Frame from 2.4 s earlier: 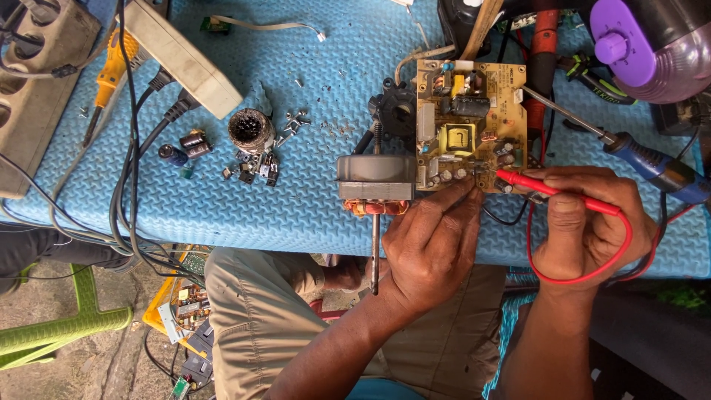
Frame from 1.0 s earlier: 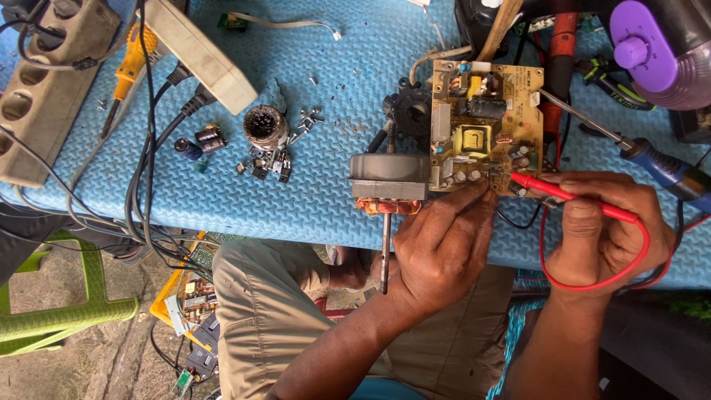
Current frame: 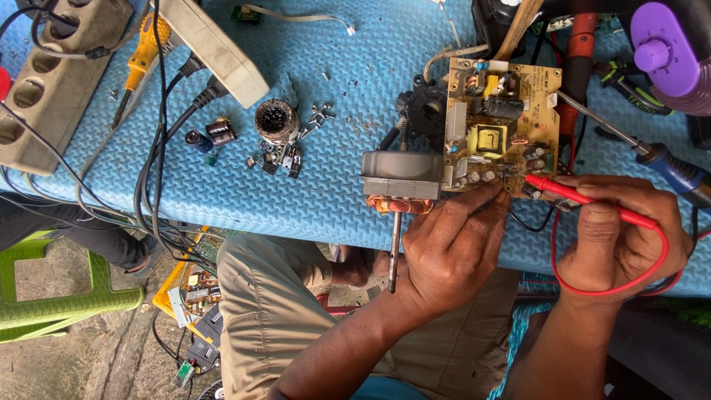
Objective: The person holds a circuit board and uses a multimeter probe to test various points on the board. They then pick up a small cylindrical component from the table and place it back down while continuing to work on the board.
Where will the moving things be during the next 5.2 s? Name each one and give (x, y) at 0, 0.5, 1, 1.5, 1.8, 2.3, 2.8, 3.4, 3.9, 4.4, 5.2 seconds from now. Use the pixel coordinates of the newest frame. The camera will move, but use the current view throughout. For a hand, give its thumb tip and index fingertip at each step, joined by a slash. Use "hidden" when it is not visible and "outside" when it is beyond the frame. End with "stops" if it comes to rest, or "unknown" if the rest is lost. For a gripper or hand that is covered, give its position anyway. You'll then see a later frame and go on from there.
red multimeter probe: (583, 199) (583, 198) (584, 201) (585, 202) (597, 198) (587, 194) (587, 194) (571, 195) (567, 203) (565, 201) (593, 199)
black multimeter lead: (531, 229) (531, 229) (532, 230) (533, 230) (539, 232) (545, 230) (544, 222) stops
left hand: (505, 205)/(503, 200) (504, 205)/(504, 198) (508, 208)/(505, 200) (507, 210)/(506, 201) (511, 215)/(517, 201) (521, 211)/(531, 194) (521, 207)/(529, 191) (520, 204)/(526, 189) (522, 203)/(525, 192) (522, 203)/(526, 192) (518, 203)/(518, 191)
right hand: (595, 204)/(589, 193) (594, 207)/(589, 191) (596, 205)/(588, 192) (602, 206)/(590, 194) (607, 206)/(606, 189) (593, 201)/(591, 184) (592, 196)/(591, 184) (578, 197)/(578, 188) (577, 200)/(568, 201) (573, 196)/(563, 197) (606, 206)/(600, 195)

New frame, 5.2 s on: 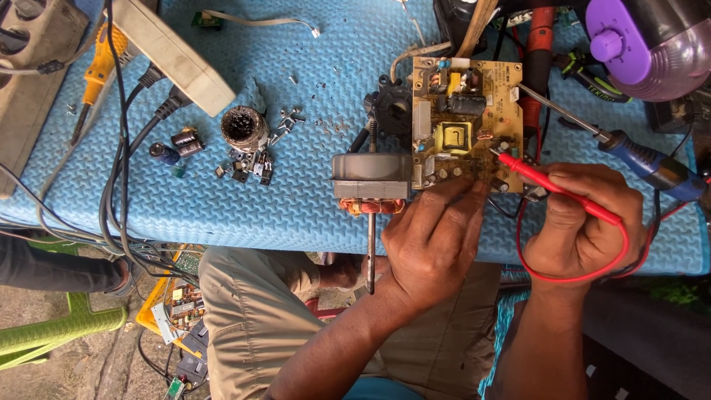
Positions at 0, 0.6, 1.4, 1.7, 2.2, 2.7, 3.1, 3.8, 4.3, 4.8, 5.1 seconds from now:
red multimeter probe: (554, 187) (552, 187) (547, 187) (545, 187) (565, 182) (557, 164) (540, 170) stops
black multimeter lead: (503, 212) (502, 210) (501, 211) (500, 211) (503, 219) (507, 228) stops
left hand: (483, 196)/(482, 184) (475, 196)/(477, 186) (476, 193)/(475, 190) (474, 196)/(475, 188) (487, 209)/(489, 196) (476, 227)/(501, 210) (485, 229)/(503, 214) (484, 233)/(505, 216) (476, 231)/(505, 212) stops
right hand: (567, 193)/(562, 182) (561, 193)/(560, 181) (555, 188)/(552, 178) (551, 188)/(548, 178) (575, 190)/(575, 176) (530, 179)/(551, 176) (510, 191)/(525, 177) (512, 189)/(527, 186) stops

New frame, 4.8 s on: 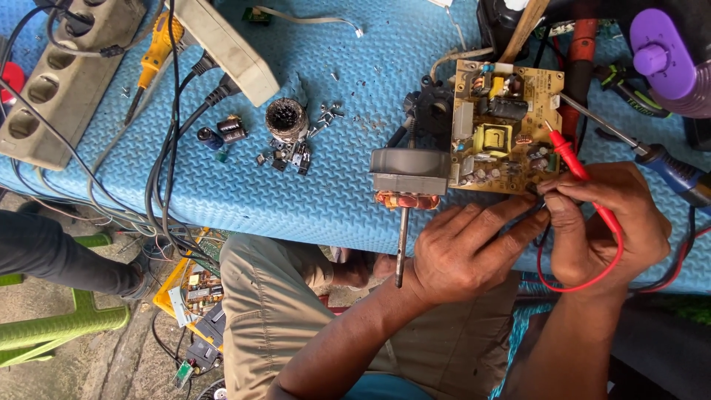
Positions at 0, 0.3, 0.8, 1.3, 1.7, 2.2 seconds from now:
red multimeter probe: (583, 179) (584, 179) (582, 179) (589, 180) (594, 180) (598, 182)
right hand: (552, 188)/(564, 189) (553, 189)/(564, 190) (553, 189)/(565, 190) (561, 191)/(572, 195) (567, 192)/(578, 197) (551, 190)/(577, 197)

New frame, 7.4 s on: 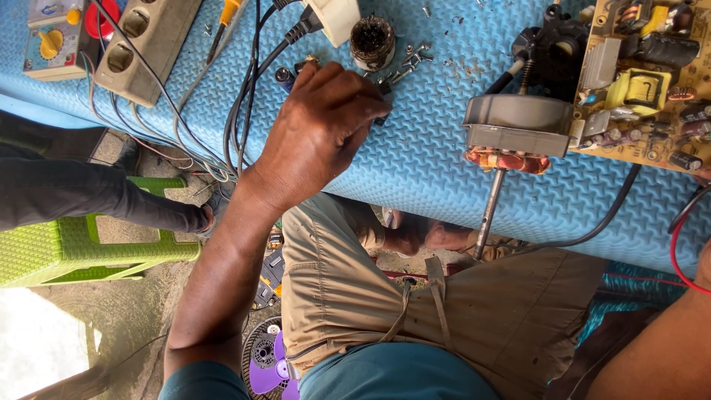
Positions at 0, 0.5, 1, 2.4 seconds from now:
black multimeter lead: hidden hidden (687, 203) (659, 241)
small cylindrical metal component: hidden hidden (391, 104) (410, 104)
left hand: (382, 111)/(387, 108) (389, 125)/(389, 119) (386, 124)/(387, 121) (355, 194)/(358, 185)

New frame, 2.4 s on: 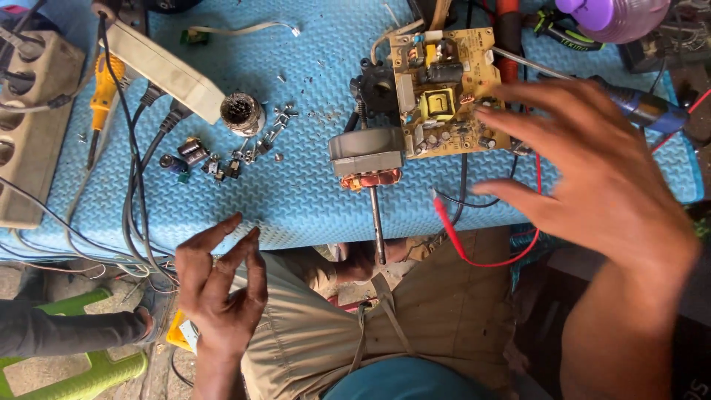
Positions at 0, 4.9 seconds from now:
left hand: (256, 245)/(255, 236) (260, 262)/(270, 222)

